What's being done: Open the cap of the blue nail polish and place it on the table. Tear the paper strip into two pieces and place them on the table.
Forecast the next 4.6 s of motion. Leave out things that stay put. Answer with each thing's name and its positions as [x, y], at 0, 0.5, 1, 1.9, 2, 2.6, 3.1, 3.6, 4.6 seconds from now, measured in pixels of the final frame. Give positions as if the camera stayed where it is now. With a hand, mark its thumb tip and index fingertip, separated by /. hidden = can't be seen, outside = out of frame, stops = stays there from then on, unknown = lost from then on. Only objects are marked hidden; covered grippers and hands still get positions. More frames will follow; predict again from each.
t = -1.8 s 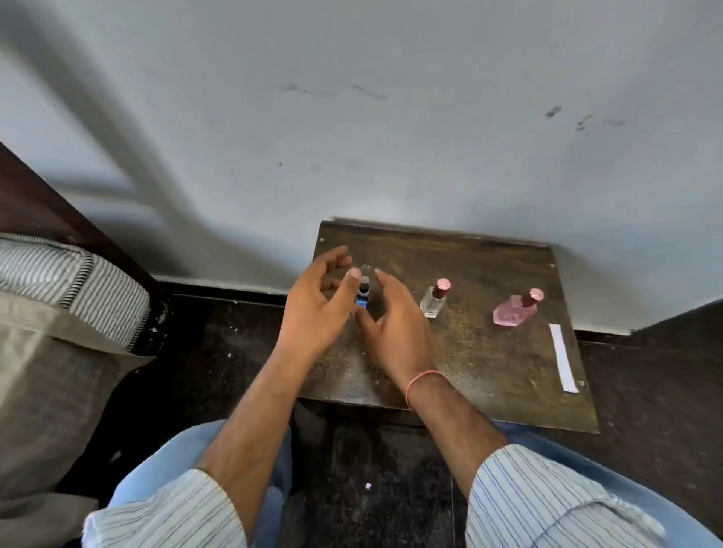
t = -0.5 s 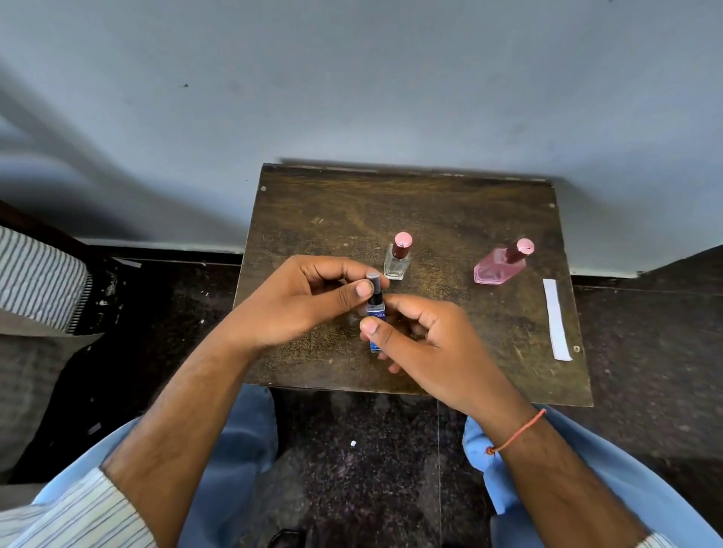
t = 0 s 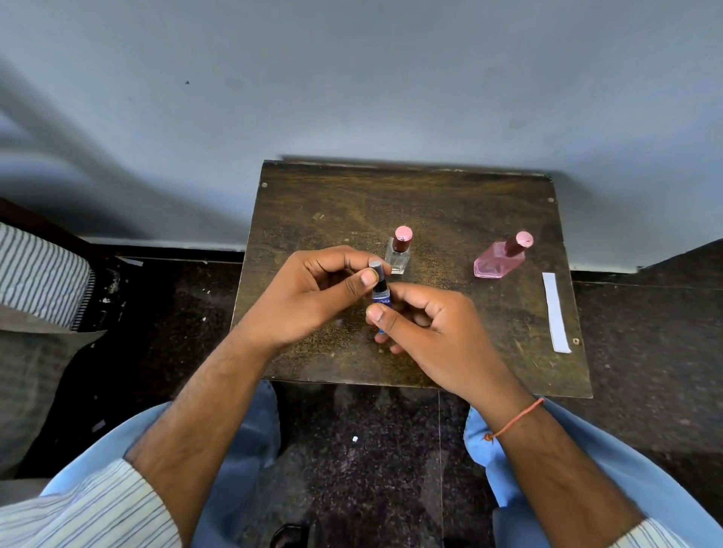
small blue bottle: [382, 299] [374, 307] [377, 316] [378, 298] [379, 298] [374, 303] [368, 306] [365, 315] [365, 318]
clear plastic cap: [376, 271] [371, 271] [373, 273] [373, 264] [375, 265] [368, 265] [341, 262] [317, 260] [314, 268]
left hand: [367, 277]/[382, 269] [362, 276]/[377, 269] [362, 275]/[374, 273] [368, 264]/[374, 262] [369, 267]/[376, 263] [360, 264]/[377, 266] [329, 241]/[330, 229] [319, 268]/[322, 254] [320, 274]/[315, 255]
right hand: [380, 312]/[372, 296] [371, 314]/[361, 308] [371, 312]/[359, 310] [372, 306]/[368, 291] [374, 306]/[369, 294] [369, 310]/[363, 305] [363, 321]/[363, 305] [362, 328]/[360, 303] [367, 334]/[367, 288]

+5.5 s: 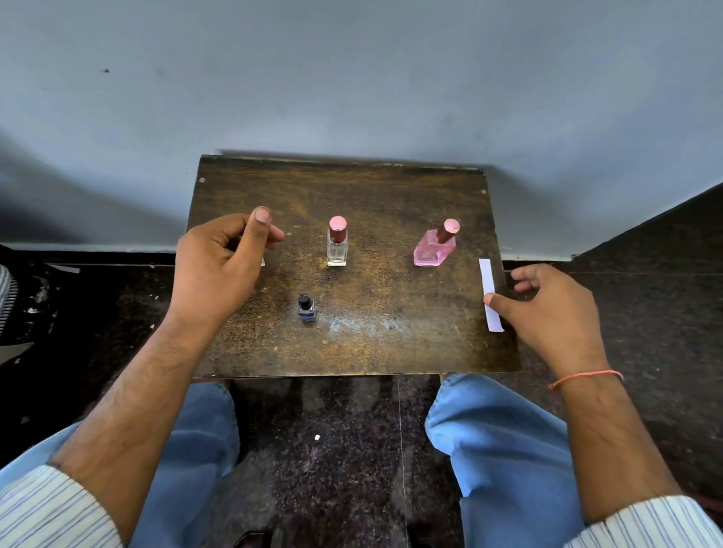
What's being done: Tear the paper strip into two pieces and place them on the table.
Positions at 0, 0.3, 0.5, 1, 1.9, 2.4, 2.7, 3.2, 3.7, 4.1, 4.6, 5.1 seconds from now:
white paper strip: [490, 295] [504, 292] [504, 268] [328, 259] [294, 238] [296, 226] [301, 222] [298, 223] [296, 225] [308, 239] [360, 224] [380, 224]
white paper strip: hidden hidden hidden hidden hidden hidden hidden [306, 272] [307, 274] [317, 282] [314, 243] [317, 261]
left hand: [262, 208]/[279, 233] [257, 206]/[276, 232] [249, 202]/[267, 223] [293, 258]/[307, 233] [299, 257]/[308, 246] [296, 248]/[320, 234] [303, 247]/[324, 228] [298, 247]/[321, 230] [294, 248]/[319, 231] [310, 267]/[327, 247] [301, 259]/[309, 264] [303, 267]/[308, 277]
right hand: [485, 294]/[510, 274] [504, 291]/[510, 279] [509, 271]/[511, 255] [352, 282]/[353, 260] [309, 296]/[316, 250] [310, 294]/[324, 238] [311, 289]/[328, 235] [318, 294]/[327, 238] [338, 275]/[335, 250] [351, 256]/[345, 247] [404, 221]/[402, 208] [425, 215]/[431, 196]

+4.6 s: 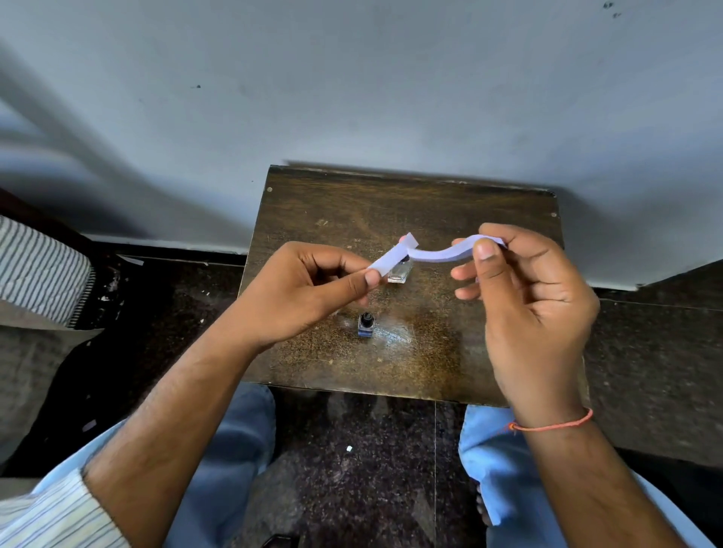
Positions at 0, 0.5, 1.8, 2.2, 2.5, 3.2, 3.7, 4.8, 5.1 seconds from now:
white paper strip: [452, 252] [468, 252] [385, 264] [419, 279] [432, 285] [452, 316] [466, 332] [519, 307] [516, 309]
white paper strip: [386, 262] [388, 281] [380, 289] [384, 286] [382, 275] [395, 278] [376, 267] [361, 261] [356, 262]
left hand: [373, 278]/[378, 283] [375, 287]/[378, 297] [376, 268]/[394, 279] [376, 268]/[392, 278] [375, 278]/[385, 268] [391, 275]/[404, 265] [371, 265]/[378, 254] [366, 263]/[373, 242] [363, 274]/[368, 247]
right hand: [486, 248]/[487, 234] [509, 242]/[519, 223] [416, 285]/[429, 250] [456, 265]/[463, 240] [509, 279]/[506, 262] [425, 330]/[411, 283] [441, 326]/[442, 318] [555, 305]/[551, 286] [510, 300]/[521, 287]

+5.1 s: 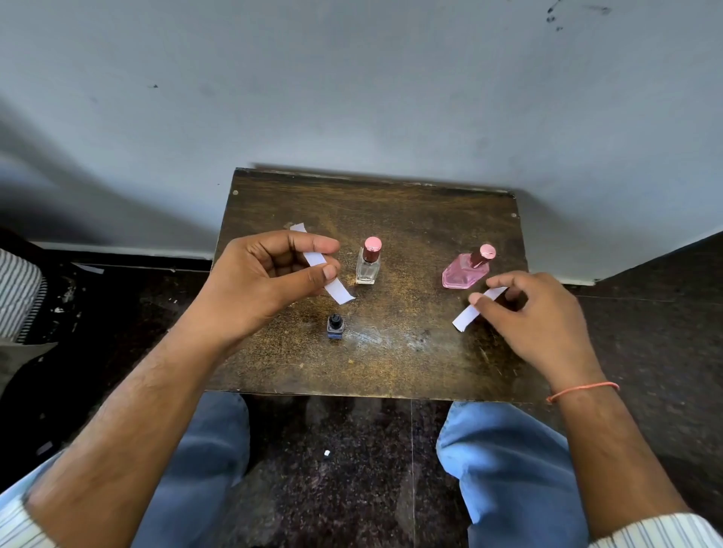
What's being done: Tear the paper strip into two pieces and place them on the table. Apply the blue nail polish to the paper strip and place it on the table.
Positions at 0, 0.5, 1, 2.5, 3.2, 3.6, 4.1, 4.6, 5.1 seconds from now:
small blue bottle: [334, 328] [334, 328] [334, 328] [334, 328] [364, 306] [371, 299] [367, 304] hidden hidden
white paper strip: [321, 264] [309, 263] [295, 264] [291, 258] [308, 250] [313, 251] [317, 261] [345, 287] [342, 284]
left hand: [328, 277]/[332, 249] [315, 290]/[320, 231] [304, 294]/[298, 217] [287, 271]/[294, 274] [299, 254]/[307, 269] [305, 253]/[311, 265] [309, 262]/[312, 278] [330, 291]/[329, 303] [325, 289]/[326, 301]
right hand: [473, 297]/[484, 285] [460, 312]/[471, 313] [325, 338]/[334, 291] [360, 314]/[334, 277] [359, 296]/[329, 287] [376, 290]/[342, 285] [354, 288]/[335, 292] [365, 263]/[375, 317] [366, 276]/[386, 323]

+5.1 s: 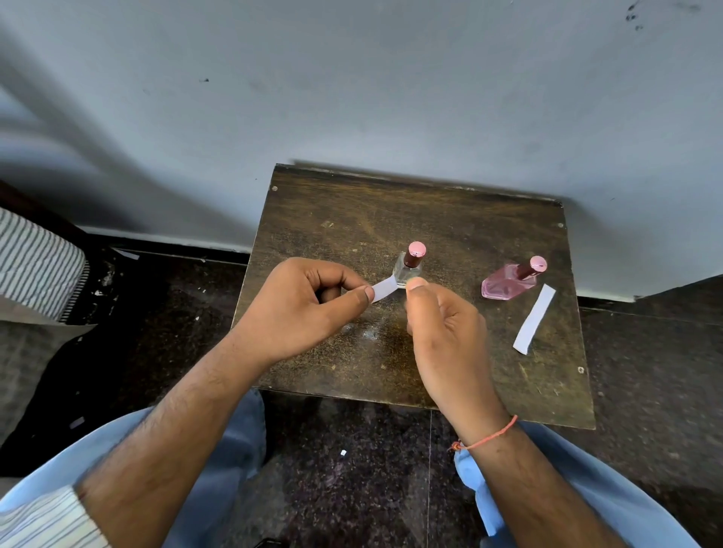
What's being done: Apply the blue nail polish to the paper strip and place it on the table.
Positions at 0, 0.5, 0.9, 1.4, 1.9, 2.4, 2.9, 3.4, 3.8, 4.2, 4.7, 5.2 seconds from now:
small blue bottle: hidden hidden hidden [435, 296] [437, 306] [426, 313] [381, 333] [372, 330] [368, 331] [367, 337] [391, 332] [380, 307]
white paper strip: [383, 288] [382, 288] [382, 288] [380, 301] [378, 312] [358, 289] [343, 305] [340, 307] [339, 306] [333, 312] stops
left hand: [365, 292]/[365, 305] [366, 291]/[366, 304] [366, 290]/[365, 304] [365, 299]/[365, 311] [364, 314]/[360, 327] [340, 266]/[338, 274] [340, 271]/[339, 278] [342, 272]/[339, 273] [342, 272]/[337, 272] [338, 276]/[331, 274] [330, 261]/[320, 257] [332, 275]/[329, 267]
right hand: [412, 283]/[429, 333] [416, 289]/[426, 333] [413, 287]/[427, 334] [394, 285]/[395, 301] [388, 309]/[388, 313] [382, 319]/[387, 327] [346, 340]/[361, 361] [340, 334]/[357, 354] [334, 335]/[354, 352] [322, 347]/[369, 361] [347, 344]/[385, 353] [376, 316]/[373, 311]

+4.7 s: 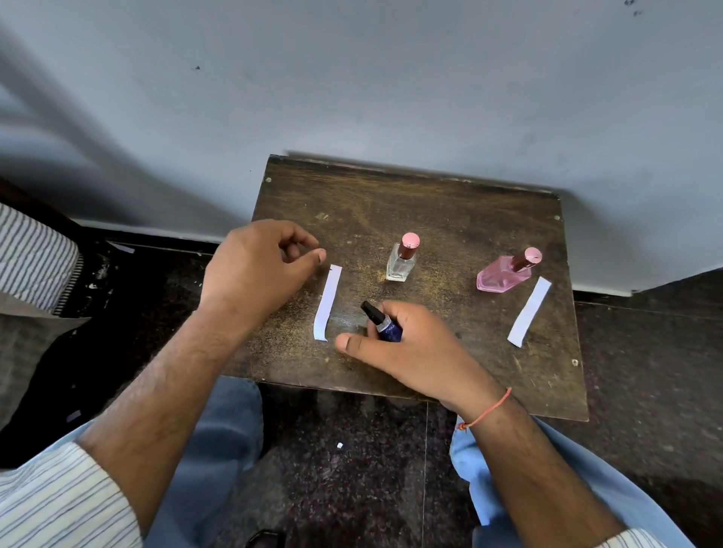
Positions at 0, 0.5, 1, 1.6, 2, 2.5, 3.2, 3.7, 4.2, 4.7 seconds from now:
small blue bottle: [384, 324] [373, 299] [377, 298] [367, 297] [346, 293] [338, 266] stops
clear plastic cap: hidden [319, 260] [332, 276] [330, 279] [311, 273] [352, 253] [339, 249] stops
left hand: [323, 253]/[314, 249] [326, 267]/[322, 259] [330, 287]/[338, 267] [322, 291]/[333, 266] [290, 228]/[311, 243] [319, 306]/[311, 297] [321, 307]/[311, 296] [323, 326]/[312, 303] [326, 322]/[311, 302] [335, 323]/[321, 309]
right hand: [340, 336]/[378, 345] [369, 308]/[366, 303] [370, 303]/[363, 292] [361, 306]/[351, 285] [339, 301]/[340, 279] [345, 274]/[352, 257] [339, 268]/[346, 255] [339, 270]/[344, 256] [337, 274]/[347, 254] [366, 296]/[378, 274]

